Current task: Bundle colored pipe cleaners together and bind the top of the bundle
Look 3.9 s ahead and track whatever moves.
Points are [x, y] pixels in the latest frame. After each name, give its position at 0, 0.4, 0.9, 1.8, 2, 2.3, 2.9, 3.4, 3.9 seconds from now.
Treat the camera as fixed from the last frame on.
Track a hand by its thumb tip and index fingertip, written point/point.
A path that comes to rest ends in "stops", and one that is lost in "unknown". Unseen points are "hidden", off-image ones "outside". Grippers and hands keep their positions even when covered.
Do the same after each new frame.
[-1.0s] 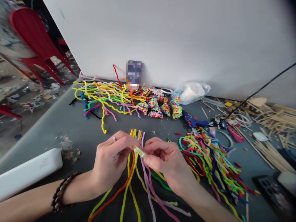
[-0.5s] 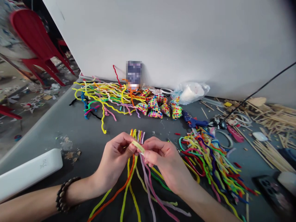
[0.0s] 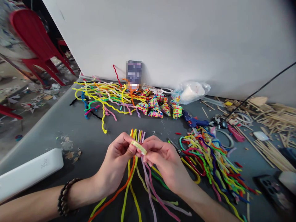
small roll of clear tape: [139, 147] [143, 151] [141, 154] [140, 155] [140, 156] [140, 158] [140, 148] [140, 152] [153, 170]
left hand: [140, 145]/[136, 149] [140, 151]/[146, 148] [132, 153]/[136, 156] [134, 154]/[135, 156] [133, 154]/[137, 157] [132, 155]/[137, 158] [132, 152]/[137, 156] [133, 154]/[138, 156] [138, 169]/[152, 176]
right hand: [146, 155]/[142, 157] [147, 153]/[145, 155] [149, 160]/[139, 154] [147, 159]/[138, 152] [145, 161]/[138, 154] [149, 156]/[139, 155] [149, 154]/[145, 155] [154, 152]/[149, 155] [164, 133]/[164, 134]

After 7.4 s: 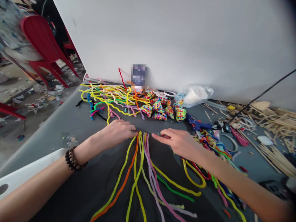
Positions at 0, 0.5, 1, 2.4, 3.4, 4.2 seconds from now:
scissors with red and yellow handles: [194, 170] [194, 170] [194, 170] [194, 170] [190, 164] [190, 143]
right hand: [171, 139]/[153, 136] [161, 136]/[143, 134] [148, 133]/[140, 134] [135, 132]/[129, 133] [196, 169]/[199, 168] [182, 145]/[184, 140]

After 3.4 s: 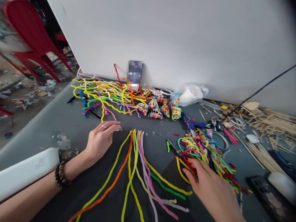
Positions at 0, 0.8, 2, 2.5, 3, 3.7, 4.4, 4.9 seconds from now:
scissors with red and yellow handles: [184, 162] [184, 142] [135, 145] [132, 144] [131, 144] [143, 141] [173, 157] [173, 157]
left hand: [111, 128]/[120, 130] [112, 127]/[120, 127] [110, 127]/[119, 127] [112, 129]/[119, 128] [117, 129]/[119, 129] stops
right hand: [189, 167]/[191, 165] [176, 145]/[179, 139] [136, 150]/[139, 146] [136, 149]/[136, 145] [139, 156]/[133, 150] [148, 147]/[149, 147] [152, 137]/[137, 131] [158, 137]/[139, 130]

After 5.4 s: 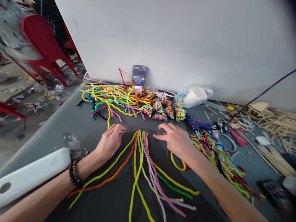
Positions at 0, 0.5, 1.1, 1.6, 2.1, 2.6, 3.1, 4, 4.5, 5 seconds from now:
left hand: [123, 130]/[125, 131] [125, 132]/[127, 132] [131, 146]/[134, 151] [127, 144]/[138, 144] [120, 135]/[136, 129] [123, 136]/[134, 131] [126, 136]/[132, 133] [128, 137]/[139, 133] [130, 138]/[140, 133] [132, 136]/[143, 133]
right hand: [167, 136]/[153, 137] [158, 135]/[146, 131] [136, 147]/[135, 146] [150, 133]/[150, 137] [158, 131]/[158, 134] [155, 132]/[155, 135] [155, 134]/[155, 136] [155, 134]/[155, 136] [156, 134]/[156, 138] [159, 134]/[148, 131]

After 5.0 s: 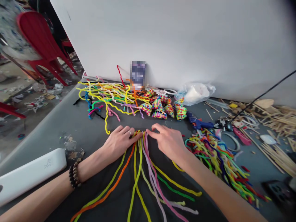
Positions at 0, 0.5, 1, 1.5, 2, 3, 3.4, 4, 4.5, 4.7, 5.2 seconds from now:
scissors with red and yellow handles: [178, 163] [178, 163] [178, 163] [178, 163] [178, 163] [178, 163] [178, 163] [179, 152] [180, 144] [180, 141] [143, 142]
left hand: [131, 136]/[142, 133] [130, 137]/[141, 133] [130, 137]/[141, 133] [129, 137]/[137, 133] [129, 140]/[135, 134] [119, 131]/[127, 129] [120, 131]/[127, 128] [120, 131]/[126, 129] [120, 131]/[126, 129] [120, 130]/[126, 128] [118, 130]/[126, 125]
right hand: [158, 134]/[147, 130] [163, 139]/[150, 134] [165, 138]/[150, 133] [163, 136]/[145, 131] [143, 132]/[138, 131] [134, 133]/[133, 132] [147, 132]/[141, 129] [180, 153]/[188, 156] unknown

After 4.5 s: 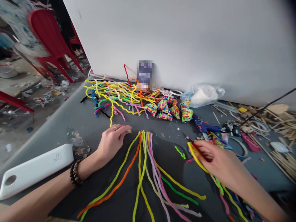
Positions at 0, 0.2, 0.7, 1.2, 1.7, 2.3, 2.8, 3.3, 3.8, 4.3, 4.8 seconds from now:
small roll of clear tape: [128, 131] [129, 131] [127, 131] [127, 131] [127, 130] [125, 128] [125, 128] [123, 128] [129, 148] [132, 150] [132, 155]
scissors with red and yellow handles: [186, 147] [187, 144] [149, 143] [145, 147] [143, 147] [154, 138] [167, 144] [188, 153] stops
left hand: [125, 130]/[132, 129] [125, 130]/[131, 128] [123, 129]/[132, 124] [122, 129]/[130, 128] [123, 129]/[130, 128] [121, 127]/[128, 127] [123, 128]/[125, 128] [121, 125]/[122, 126] [128, 144]/[125, 148] [128, 150]/[133, 155] [130, 154]/[138, 153]

